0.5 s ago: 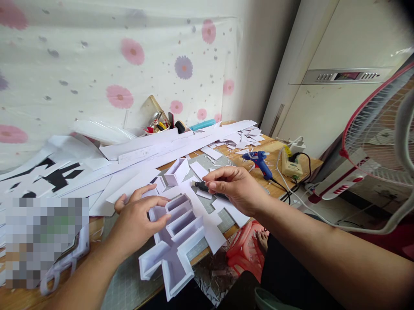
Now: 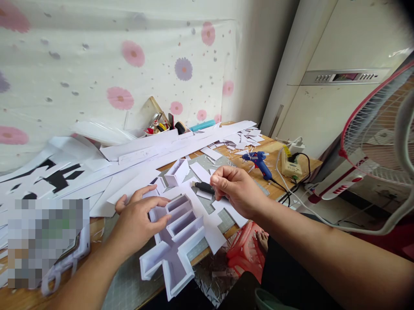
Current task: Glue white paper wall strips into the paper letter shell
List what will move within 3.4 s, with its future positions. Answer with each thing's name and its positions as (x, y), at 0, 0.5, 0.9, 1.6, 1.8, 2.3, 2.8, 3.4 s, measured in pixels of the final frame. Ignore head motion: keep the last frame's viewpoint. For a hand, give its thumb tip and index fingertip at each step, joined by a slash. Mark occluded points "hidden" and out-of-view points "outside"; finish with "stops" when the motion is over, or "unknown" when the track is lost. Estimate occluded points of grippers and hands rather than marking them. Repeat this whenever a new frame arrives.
right hand: (209, 178)/(216, 187) (207, 189)/(209, 185) (210, 178)/(218, 188) (183, 152)/(200, 162) (171, 159)/(179, 163) (184, 159)/(186, 160) (190, 204)/(180, 199) (192, 205)/(183, 196)

